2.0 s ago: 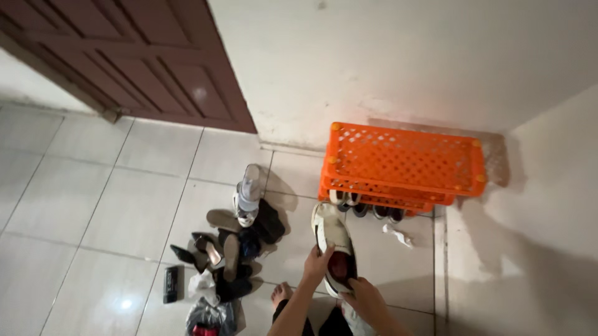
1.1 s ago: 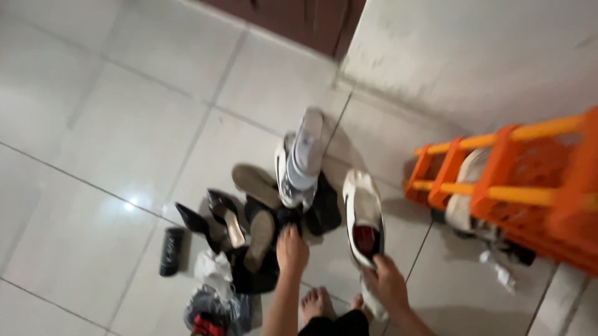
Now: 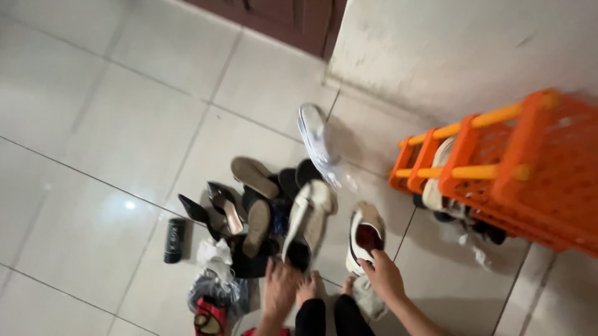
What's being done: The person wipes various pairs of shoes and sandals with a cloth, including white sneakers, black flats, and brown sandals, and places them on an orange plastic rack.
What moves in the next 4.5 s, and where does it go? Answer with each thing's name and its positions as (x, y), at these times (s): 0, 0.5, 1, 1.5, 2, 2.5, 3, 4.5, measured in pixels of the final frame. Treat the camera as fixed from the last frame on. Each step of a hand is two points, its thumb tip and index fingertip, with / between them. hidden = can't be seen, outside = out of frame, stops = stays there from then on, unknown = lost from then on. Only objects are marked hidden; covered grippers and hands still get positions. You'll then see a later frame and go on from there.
white sneaker with red insole: (365, 238) outside outside hidden hidden hidden hidden outside
white sneaker with black lining and lace: (307, 226) (388, 281) (432, 276) hidden hidden outside hidden outside
off-white wiping cloth: (370, 299) hidden hidden hidden hidden hidden hidden outside
left hand: (295, 281)/(295, 273) outside outside unknown
right hand: (359, 260)/(369, 251) outside/(413, 328) outside unknown

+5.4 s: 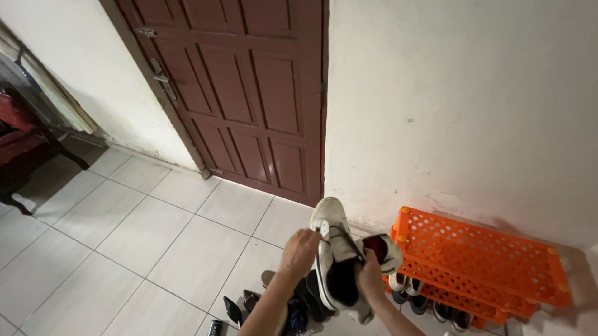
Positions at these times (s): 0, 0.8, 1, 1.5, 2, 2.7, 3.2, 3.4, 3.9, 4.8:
white sneaker with red insole: (380, 253) (371, 253) (369, 253) (363, 256) (371, 246) (385, 231) (344, 223) (347, 230) (352, 232) (404, 259)
white sneaker with black lining and lace: (335, 254) (347, 260) (333, 249) (310, 229) (320, 229) (286, 250) (308, 245) (305, 248) (304, 239) (336, 234)
off-white wiping cloth: (363, 312) (372, 314) (351, 305) (368, 292) (347, 300) (392, 259) (343, 273) (341, 283) (354, 286) (372, 298)
left hand: (316, 242)/(321, 237) (262, 252)/(263, 251) (310, 236)/(314, 246) (296, 251)/(316, 244) (305, 254)/(323, 246) (285, 270)/(281, 265) (309, 262)/(313, 258) (306, 264)/(310, 261) (304, 256)/(315, 253) (343, 251)/(339, 246)
right hand: (359, 263)/(362, 249) (368, 259)/(365, 259) (356, 252)/(355, 247) (363, 243)/(372, 245) (340, 260)/(336, 261) (395, 212)/(394, 215) (330, 233)/(336, 236) (324, 250)/(334, 248) (325, 254)/(340, 255) (369, 254)/(372, 248)

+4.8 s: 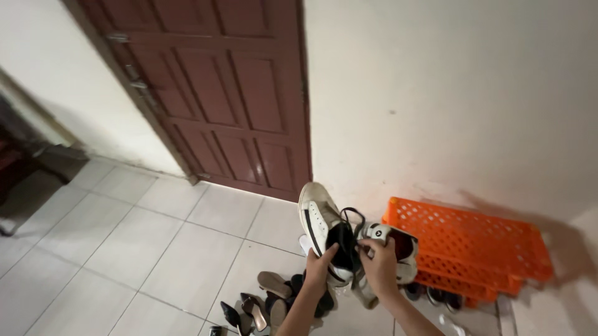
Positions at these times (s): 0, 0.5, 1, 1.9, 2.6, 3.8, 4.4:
white sneaker with red insole: (393, 250) (425, 259) (431, 271) (415, 269) (415, 265) (380, 261) (412, 260)
white sneaker with black lining and lace: (326, 231) (357, 253) (366, 240) (367, 233) (368, 234) (328, 243) (362, 240)
off-white wiping cloth: (365, 291) (384, 300) (404, 309) (391, 305) (380, 299) (356, 298) (412, 295)
left hand: (333, 247)/(330, 242) (365, 263)/(358, 254) (362, 274)/(349, 242) (372, 275)/(362, 271) (365, 300)/(363, 294) (337, 245)/(333, 241) (358, 240)/(360, 239)
right hand: (360, 248)/(362, 242) (383, 275)/(377, 266) (380, 264)/(399, 257) (387, 252)/(393, 256) (384, 251)/(390, 254) (356, 254)/(369, 243) (405, 260)/(411, 251)

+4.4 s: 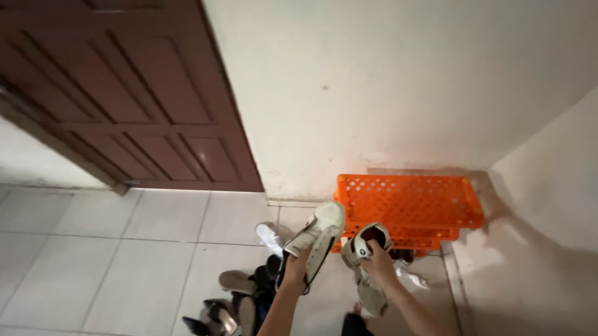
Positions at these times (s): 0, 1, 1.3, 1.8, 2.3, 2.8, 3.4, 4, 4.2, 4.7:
white sneaker with red insole: (368, 244) (390, 204) stops
white sneaker with black lining and lace: (312, 245) (337, 199) (326, 191) (295, 203) (289, 218) (293, 195) (310, 217) (320, 215) (320, 217) (312, 198)
off-white wiping cloth: (371, 294) (385, 143) (344, 132) (328, 124) (269, 178) (282, 203) (340, 139) (335, 204) (342, 211) (311, 188)
left hand: (308, 247)/(311, 243) (332, 200)/(336, 201) (327, 188)/(331, 182) (299, 202)/(303, 193) (279, 214)/(285, 208) (281, 212)/(287, 206) (312, 216)/(315, 208) (304, 219)/(304, 203) (300, 221)/(299, 210) (329, 211)/(324, 198)
right hand: (359, 258)/(365, 246) (402, 141)/(393, 137) (349, 124)/(340, 119) (330, 137)/(324, 140) (270, 185)/(255, 174) (288, 189)/(283, 184) (341, 127)/(345, 128) (338, 188)/(338, 179) (344, 214)/(338, 194) (310, 197)/(292, 182)

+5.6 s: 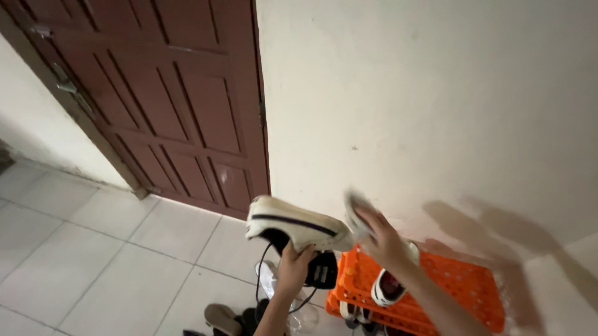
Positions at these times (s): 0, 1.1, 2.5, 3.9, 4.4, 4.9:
white sneaker with black lining and lace: (301, 227) (320, 249) (333, 254) (323, 254) (327, 249) (322, 253)
off-white wiping cloth: (358, 215) (385, 244) (366, 273) (359, 279) (356, 279) (353, 286)
left hand: (310, 247)/(310, 236) (301, 250)/(306, 248) (304, 271)/(305, 256) (295, 255)/(300, 244) (315, 246)/(308, 260) (304, 253)/(305, 246)
right hand: (356, 232)/(352, 210) (384, 242)/(381, 224) (374, 244)/(371, 242) (371, 245)/(366, 243) (375, 244)/(372, 245) (369, 245)/(368, 243)

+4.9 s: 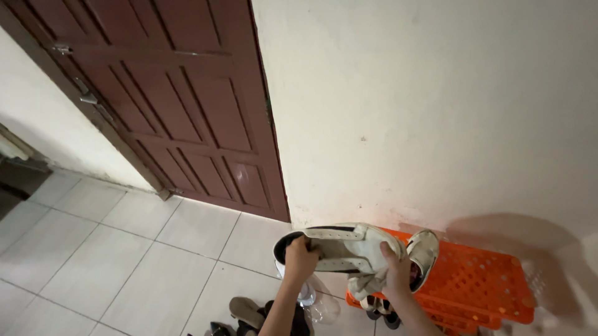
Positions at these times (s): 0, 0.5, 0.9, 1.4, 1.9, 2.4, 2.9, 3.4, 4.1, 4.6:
white sneaker with red insole: (420, 259) (420, 259) (420, 259) (420, 259) (420, 259) (454, 199) (447, 206) (451, 203) (459, 249) outside
white sneaker with black lining and lace: (336, 249) (357, 233) (346, 233) (322, 237) (321, 250) (374, 239) (389, 241) (393, 242) (394, 265) outside
off-white wiping cloth: (368, 282) (394, 261) (410, 199) (373, 203) (432, 269) (416, 309) hidden hidden (411, 332) outside
left hand: (318, 249)/(319, 242) (322, 285)/(296, 228) (330, 253)/(315, 240) (311, 251)/(303, 248) (309, 269)/(313, 274) (381, 258)/(363, 255) (394, 280)/(376, 256) (397, 289)/(396, 280) (359, 334)/(354, 314) outside
right hand: (384, 241)/(384, 239) (406, 214)/(396, 213) (397, 202)/(398, 194) (351, 224)/(340, 217) (431, 266)/(429, 269) (399, 285)/(408, 273) (406, 291)/(411, 286) (418, 299)/(402, 274) (402, 302)/(406, 293) outside

